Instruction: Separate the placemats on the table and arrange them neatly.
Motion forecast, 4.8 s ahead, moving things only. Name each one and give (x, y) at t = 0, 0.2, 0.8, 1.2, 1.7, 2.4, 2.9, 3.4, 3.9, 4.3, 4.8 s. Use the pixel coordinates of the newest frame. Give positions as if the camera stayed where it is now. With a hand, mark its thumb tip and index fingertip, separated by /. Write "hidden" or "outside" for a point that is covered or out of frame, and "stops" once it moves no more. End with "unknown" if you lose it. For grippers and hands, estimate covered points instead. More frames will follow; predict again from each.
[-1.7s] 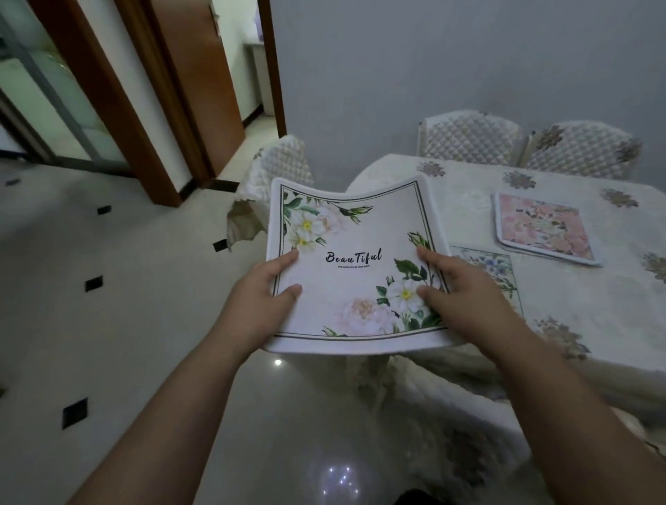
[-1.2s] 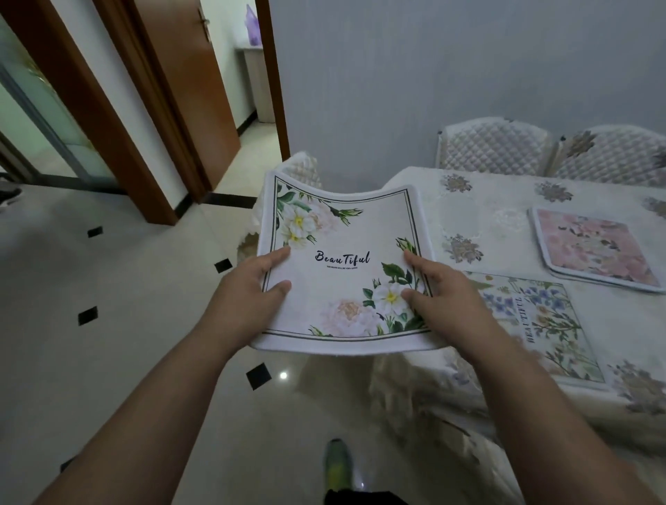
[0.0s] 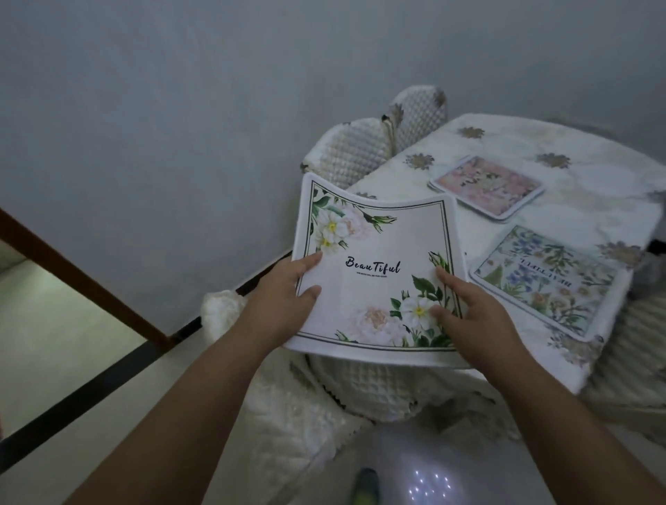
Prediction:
white placemat with roses and 'BeauTiful' script: (375, 273) (377, 256) (395, 251) (398, 263) (400, 266) stops
left hand: (317, 284)/(315, 249) (330, 260)/(330, 231) (356, 245)/(367, 229) (358, 257)/(366, 244) (360, 257)/(370, 243) (368, 279)/(376, 262) (406, 249)/(413, 233) (405, 246)/(397, 228) (365, 236)/(372, 221) (292, 224)/(305, 209) (212, 194)/(222, 178)
right hand: (434, 306)/(439, 266) (426, 285)/(433, 251) (426, 280)/(434, 265) (424, 296)/(438, 291) (424, 302)/(438, 299) (392, 296)/(414, 286) (427, 257)/(448, 253) (438, 261)/(464, 257) (408, 262)/(435, 260) (353, 260)/(386, 258) (281, 226)/(318, 215)

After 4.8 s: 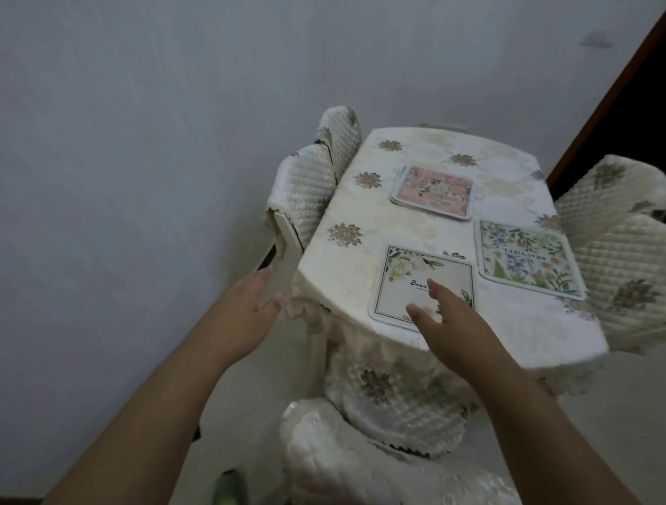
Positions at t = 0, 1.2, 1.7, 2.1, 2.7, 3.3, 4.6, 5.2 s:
pink floral placemat: (435, 192) (435, 192) (435, 192) (434, 191) (436, 192) (413, 216) (402, 243) (401, 238)
left hand: (282, 291)/(269, 263) (306, 163)/(314, 151) (377, 162)/(389, 154) (398, 181)/(404, 183) (400, 179)/(400, 176) (388, 179)/(391, 173) (402, 200)/(417, 199) (398, 195)/(409, 198)
right hand: (408, 303)/(429, 275) (352, 184)/(372, 185) (392, 176)/(410, 183) (399, 187)/(414, 198) (408, 185)/(413, 195) (386, 204)/(393, 201) (372, 240)/(391, 238) (371, 236)/(390, 231)

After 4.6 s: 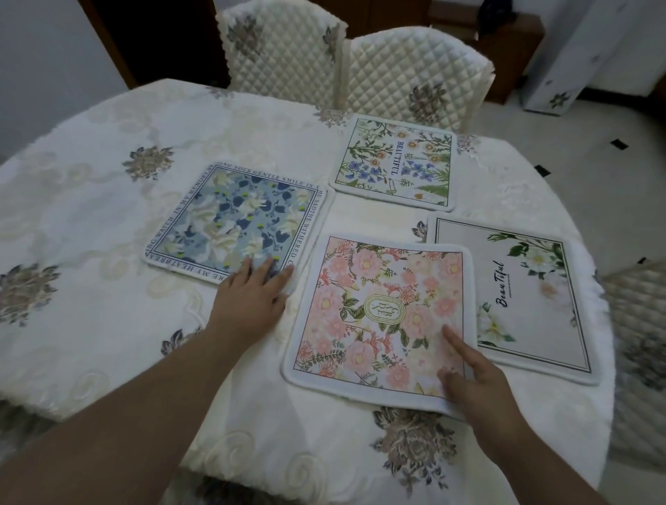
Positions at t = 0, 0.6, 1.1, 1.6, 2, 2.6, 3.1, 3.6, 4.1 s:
pink floral placemat: (382, 310) (378, 311) (351, 331) (364, 328) (366, 326) (334, 326) (325, 338) (320, 349) (321, 351)
blue floral placemat with lettered border: (239, 221) (239, 221) (239, 221) (229, 215) (222, 207) (218, 204) stops
left hand: (285, 293)/(289, 263) (291, 299)/(289, 278) (262, 312)/(271, 284) (273, 285)/(278, 256) (271, 266)/(276, 245) (257, 344)/(248, 309) (244, 364)/(249, 336) (228, 368)/(249, 341) (245, 372)/(251, 334)
right hand: (444, 370)/(446, 329) (436, 373)/(442, 329) (408, 396)/(410, 348) (423, 395)/(426, 349) (424, 391)/(428, 346) (391, 389)/(394, 341) (377, 410)/(400, 357) (369, 439)/(387, 379) (374, 433)/(386, 395)

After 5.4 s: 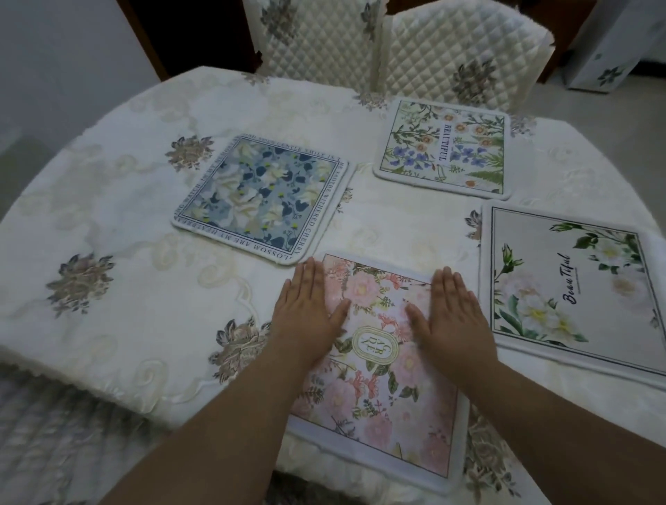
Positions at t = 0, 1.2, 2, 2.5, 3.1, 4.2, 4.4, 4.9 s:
blue floral placemat with lettered border: (262, 194) (262, 194) (251, 187) (177, 220) (192, 226) (191, 268) (195, 273) (189, 281)
yellow-green floral placemat: hidden hidden hidden (277, 192) (283, 165) (279, 160) stops
left hand: (345, 299)/(316, 261) (211, 260)/(199, 235) (175, 184)/(183, 174) (89, 242)/(95, 229) (100, 250)/(106, 238) (89, 278)/(106, 268) (101, 289)/(110, 277) (100, 296)/(96, 288)
right hand: (414, 306)/(443, 273) (307, 245)/(331, 234) (276, 224)/(311, 224) (292, 231)/(303, 224) (314, 203)/(318, 184) (231, 280)/(256, 253) (231, 285)/(256, 260) (222, 301)/(248, 275)

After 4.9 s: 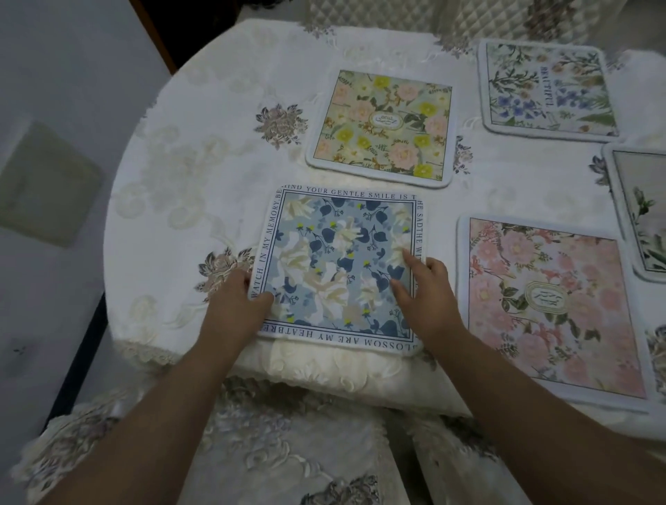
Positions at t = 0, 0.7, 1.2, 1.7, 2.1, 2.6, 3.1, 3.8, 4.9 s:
blue floral placemat with lettered border: (339, 264) (344, 249) stops
left hand: (269, 292)/(258, 285) (348, 296)/(348, 263) (309, 270)/(285, 239) (357, 218)/(335, 186) (339, 205)/(301, 202) (644, 278)/(604, 228) outside outside outside
right hand: (395, 279)/(408, 251) (363, 306)/(371, 271) (400, 279)/(413, 251) (389, 218)/(414, 191) (406, 197)/(428, 181) outside outside outside outside

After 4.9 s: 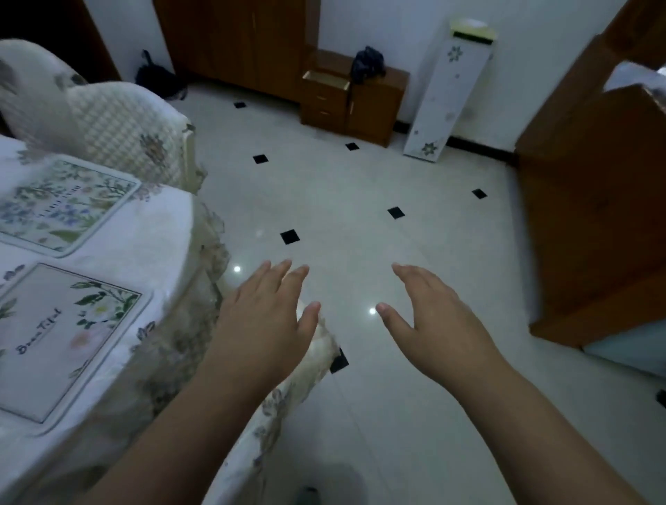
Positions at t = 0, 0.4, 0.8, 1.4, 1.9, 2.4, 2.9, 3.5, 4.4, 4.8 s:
left hand: (316, 299)/(303, 259) (348, 202)/(323, 185) (305, 137)/(276, 124) (221, 32)/(198, 32) outside/(116, 2) (21, 17)/outside outside outside outside outside
right hand: (383, 301)/(398, 259) (407, 172)/(405, 146) (353, 99)/(342, 80) (255, 14)/(247, 1) outside outside outside outside outside outside

